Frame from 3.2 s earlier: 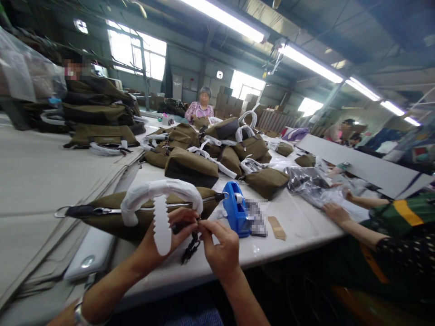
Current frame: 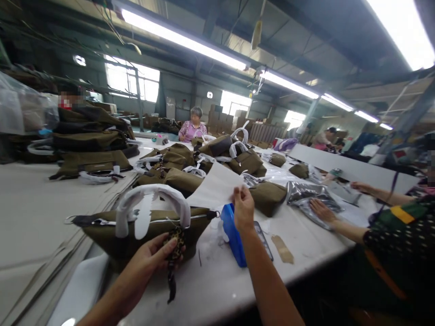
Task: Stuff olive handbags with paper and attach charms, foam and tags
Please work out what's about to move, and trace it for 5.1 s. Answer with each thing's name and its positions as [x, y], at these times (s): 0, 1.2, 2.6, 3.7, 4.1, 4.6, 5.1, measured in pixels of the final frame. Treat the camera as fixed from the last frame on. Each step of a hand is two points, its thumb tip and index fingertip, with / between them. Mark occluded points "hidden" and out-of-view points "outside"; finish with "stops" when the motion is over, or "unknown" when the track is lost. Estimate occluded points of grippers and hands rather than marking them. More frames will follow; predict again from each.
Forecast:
olive handbag with wrapped handles: [145, 232] [138, 246] stops
leopard-print charm with dark tassels: [175, 255] [181, 280] [189, 276] [176, 279] hidden hidden hidden
white foam wrapping sheet: [217, 187] [177, 282] [167, 304] [168, 309] [168, 274] [175, 260] [175, 263]
left hand: [181, 238]/[184, 242] [189, 258]/[187, 261] unknown
right hand: [235, 187]/[232, 188] [197, 252]/[189, 246] [191, 254]/[186, 241] [190, 263]/[190, 255] [177, 268]/[179, 272] [177, 259]/[181, 279] [178, 262]/[181, 282]

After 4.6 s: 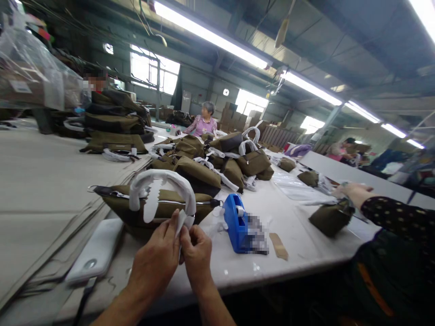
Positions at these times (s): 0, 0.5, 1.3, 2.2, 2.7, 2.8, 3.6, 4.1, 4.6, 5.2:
leopard-print charm with dark tassels: hidden hidden hidden hidden hidden [156, 281] [166, 277] [165, 275] [162, 277] hidden
white foam wrapping sheet: [181, 228] [180, 230] [181, 226] [179, 225] [165, 260] [165, 258] [171, 255] [170, 252] [169, 255] [165, 261]
piece of clear tape: hidden hidden hidden hidden hidden hidden [248, 215] [255, 242] [250, 250] [186, 225]
left hand: [176, 233]/[178, 213] [179, 240]/[179, 214] [182, 238]/[184, 214] [181, 241]/[185, 214] [182, 232]/[180, 232] [186, 235]/[182, 233] [186, 232]/[184, 227] [188, 230]/[184, 227] [188, 232]/[184, 227] [185, 236]/[183, 230]
right hand: [183, 227]/[184, 244] [183, 229]/[184, 247] [188, 218]/[180, 240] [186, 224]/[173, 237] [186, 222]/[180, 243] [185, 225]/[183, 247] [253, 220]/[250, 222] [253, 241]/[251, 247] [249, 250]/[247, 253] [184, 225]/[188, 231]

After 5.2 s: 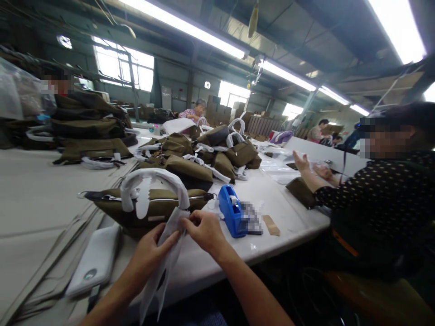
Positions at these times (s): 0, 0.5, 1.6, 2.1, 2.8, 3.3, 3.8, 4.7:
white foam wrapping sheet: [167, 256] [168, 250] [175, 246] [173, 257] [167, 247] [168, 244] [166, 248] [166, 250]
piece of clear tape: [182, 220] [187, 230] hidden hidden hidden hidden hidden hidden
piece of clear tape: hidden hidden hidden hidden [240, 208] [246, 209] [248, 232] [166, 251]
left hand: [183, 230]/[180, 226] [181, 229]/[184, 224] [188, 223]/[184, 225] [172, 233]/[180, 235] [168, 253]/[166, 246] [168, 250]/[164, 246] [168, 250]/[163, 244] [169, 256]/[167, 245]
right hand: [181, 221]/[186, 226] [191, 220]/[191, 233] [174, 260]/[175, 259] [176, 247]/[177, 251] [241, 207]/[241, 215] [249, 209]/[246, 210] [247, 228]/[245, 234] [165, 249]/[173, 260]

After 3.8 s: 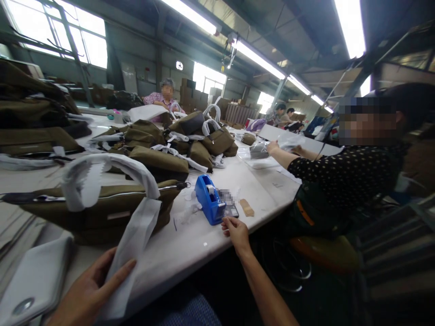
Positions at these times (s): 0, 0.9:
piece of clear tape: [224, 219] [130, 257]
right hand: [223, 216]/[221, 221] [127, 254]/[141, 264]

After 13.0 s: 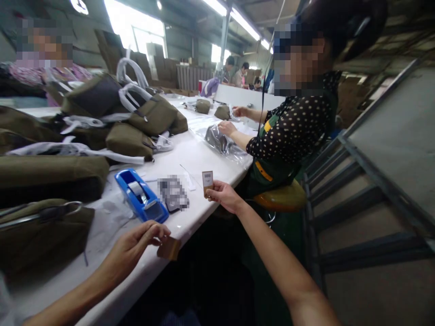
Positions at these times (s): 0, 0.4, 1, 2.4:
olive handbag with wrapped handles: [41, 240] [41, 240] [41, 240] [59, 268]
brown paper hang tag: [169, 248] outside hidden hidden
brown hang tag with white label: [208, 183] [177, 185] hidden hidden
left hand: [163, 227]/[168, 237] [16, 310]/[71, 307] unknown
right hand: [203, 191]/[202, 186] [170, 182]/[172, 174] unknown

